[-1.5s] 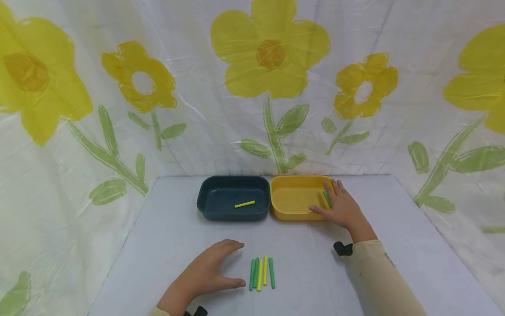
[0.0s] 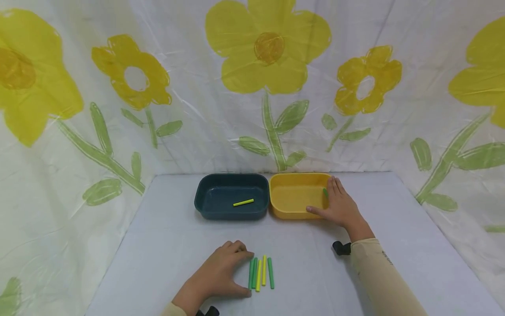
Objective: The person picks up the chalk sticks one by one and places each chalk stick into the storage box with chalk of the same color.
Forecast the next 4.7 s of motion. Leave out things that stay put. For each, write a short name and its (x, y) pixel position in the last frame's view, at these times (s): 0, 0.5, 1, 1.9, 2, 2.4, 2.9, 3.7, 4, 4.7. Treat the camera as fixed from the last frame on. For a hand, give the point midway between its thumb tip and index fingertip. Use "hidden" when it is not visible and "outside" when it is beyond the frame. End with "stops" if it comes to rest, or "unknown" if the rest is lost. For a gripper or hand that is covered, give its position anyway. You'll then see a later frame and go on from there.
green chalk stick: (251, 274) (251, 274) (251, 274) (254, 269) (256, 268) (263, 263) (268, 249) (278, 227) (280, 220) (283, 212)
left hand: (251, 274) (251, 276) (251, 276) (254, 270) (256, 269) (263, 263) (268, 250) (278, 228) (278, 221) (281, 213)

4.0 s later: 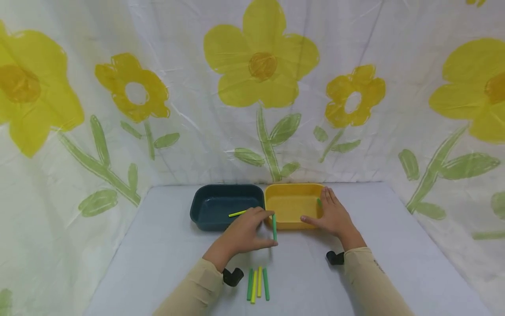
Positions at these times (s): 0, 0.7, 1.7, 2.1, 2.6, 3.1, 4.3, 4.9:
green chalk stick: (275, 228) (278, 220) (277, 218) (277, 215) (276, 211) (275, 208) (286, 200) (286, 200)
left hand: (273, 229) (276, 221) (276, 219) (275, 217) (274, 212) (274, 208) (272, 224) (261, 242)

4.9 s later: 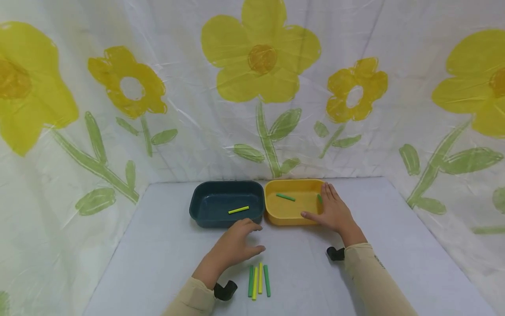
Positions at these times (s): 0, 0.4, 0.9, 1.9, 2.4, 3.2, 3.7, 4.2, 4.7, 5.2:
green chalk stick: (251, 281) (251, 281) (251, 281) (251, 281) (251, 280) (254, 270) (254, 261) (255, 253) (259, 242) (261, 236)
left hand: (261, 240) (255, 252) (253, 264) (253, 281) (253, 282) (255, 271) (255, 262) (255, 254) (260, 242) (261, 235)

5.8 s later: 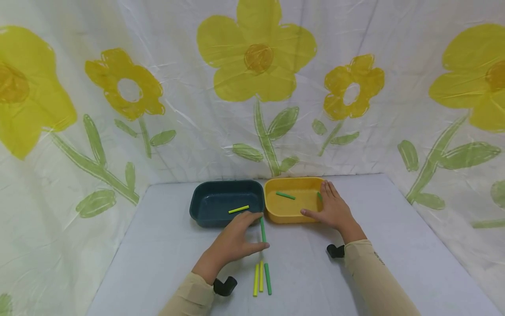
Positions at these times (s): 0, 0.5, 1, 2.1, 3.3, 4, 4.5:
green chalk stick: (263, 230) (262, 225) (261, 219) (267, 217) (273, 213) (277, 208) (277, 204)
left hand: (263, 230) (262, 226) (261, 220) (267, 217) (273, 213) (277, 209) (277, 204)

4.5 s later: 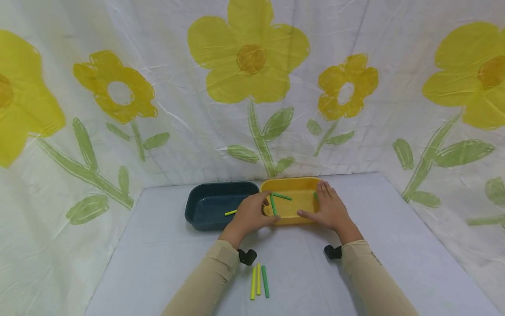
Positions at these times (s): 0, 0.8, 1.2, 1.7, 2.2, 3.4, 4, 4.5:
green chalk stick: (273, 205) (279, 210) (292, 209) stops
left hand: (273, 205) (275, 204) (275, 205) (274, 207) (271, 210) (266, 229) (263, 242) (263, 252)

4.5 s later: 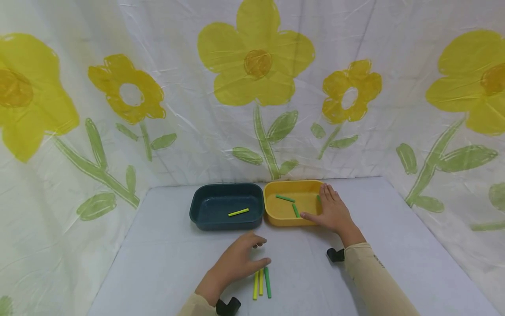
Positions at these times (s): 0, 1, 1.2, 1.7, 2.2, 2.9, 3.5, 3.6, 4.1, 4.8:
green chalk stick: (267, 282) (267, 282) (267, 282) (267, 282) (267, 282) (268, 281) (269, 279) (269, 278) (270, 275) (273, 267)
left hand: (266, 252) (268, 268) (269, 271) (270, 276) (269, 280) (268, 283) (270, 281) (270, 280) (271, 277) (273, 269)

